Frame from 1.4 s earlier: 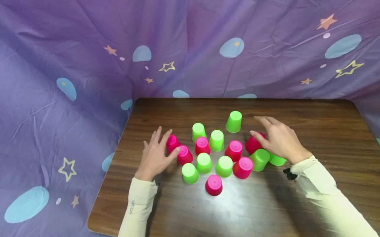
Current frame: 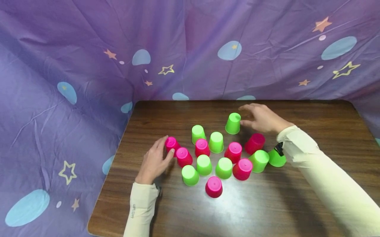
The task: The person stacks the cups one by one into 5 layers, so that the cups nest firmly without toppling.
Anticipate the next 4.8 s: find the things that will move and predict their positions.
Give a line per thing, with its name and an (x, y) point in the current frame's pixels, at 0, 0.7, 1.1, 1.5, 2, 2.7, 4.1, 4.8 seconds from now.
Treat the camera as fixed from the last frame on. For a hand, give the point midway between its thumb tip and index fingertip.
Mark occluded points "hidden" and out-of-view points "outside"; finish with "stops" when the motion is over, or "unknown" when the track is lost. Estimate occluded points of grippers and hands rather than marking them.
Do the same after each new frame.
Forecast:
green plastic cup: (233, 123) (233, 123) (233, 123) (233, 123) (234, 123) (252, 113) (259, 111) (261, 111)
right hand: (244, 116) (238, 118) (238, 119) (238, 119) (238, 118) (256, 108) (269, 103) (275, 104)

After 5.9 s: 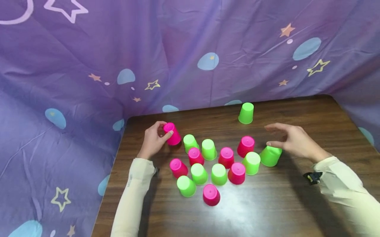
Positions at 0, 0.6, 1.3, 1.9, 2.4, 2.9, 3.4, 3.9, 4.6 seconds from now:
pink plastic cup: (172, 134) (184, 121) (205, 116) (217, 114) (223, 113) (226, 111) (231, 113) stops
green plastic cup: (270, 155) (270, 155) (270, 155) (271, 154) (272, 156) (274, 157) (276, 158) (275, 156) (272, 145)
left hand: (176, 128) (188, 116) (210, 110) (223, 108) (229, 108) (232, 105) (235, 109) (234, 107) (212, 104)
right hand: (268, 135) (273, 144) (274, 147) (274, 149) (277, 150) (279, 151) (281, 152) (281, 151) (277, 139)

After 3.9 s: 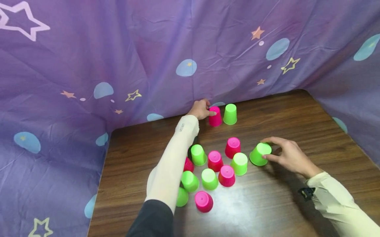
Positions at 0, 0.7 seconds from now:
green plastic cup: (260, 154) (255, 143)
left hand: (217, 109) (195, 108)
right hand: (265, 148) (259, 138)

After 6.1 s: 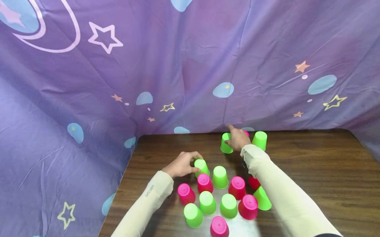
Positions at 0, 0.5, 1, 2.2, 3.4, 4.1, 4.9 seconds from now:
green plastic cup: (201, 167) (202, 167) (201, 166) (211, 146) stops
left hand: (206, 164) (206, 164) (207, 163) (217, 141) (218, 140) (195, 156) (190, 183)
right hand: (230, 134) (233, 128) (241, 124) (269, 187) (270, 192) stops

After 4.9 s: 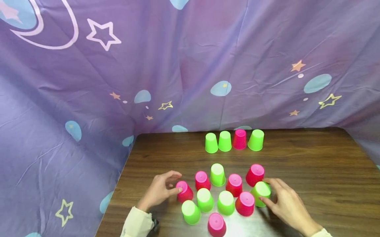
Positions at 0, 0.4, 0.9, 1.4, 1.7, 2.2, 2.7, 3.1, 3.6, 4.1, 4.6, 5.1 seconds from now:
green plastic cup: (261, 194) (261, 193) (261, 192) (260, 185) (255, 177) (241, 163) (222, 154) (208, 150) (199, 148) (196, 145) (199, 147) (199, 147)
pink plastic cup: (184, 191) (184, 191) (184, 191) (184, 191) (184, 191) (183, 192) (179, 193) (178, 193) (178, 193) (178, 194) stops
left hand: (188, 181) (188, 186) (189, 187) (189, 186) (189, 186) (188, 187) (185, 187) (182, 187) (183, 187) (182, 189) stops
right hand: (264, 187) (263, 186) (263, 185) (264, 177) (258, 170) (245, 156) (226, 147) (210, 143) (201, 141) (199, 139) (202, 141) (202, 141)

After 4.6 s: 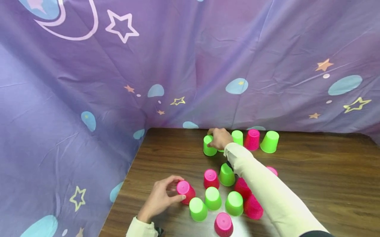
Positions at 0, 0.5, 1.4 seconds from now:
pink plastic cup: (186, 192) (185, 193) (183, 184)
left hand: (190, 187) (190, 188) (187, 179)

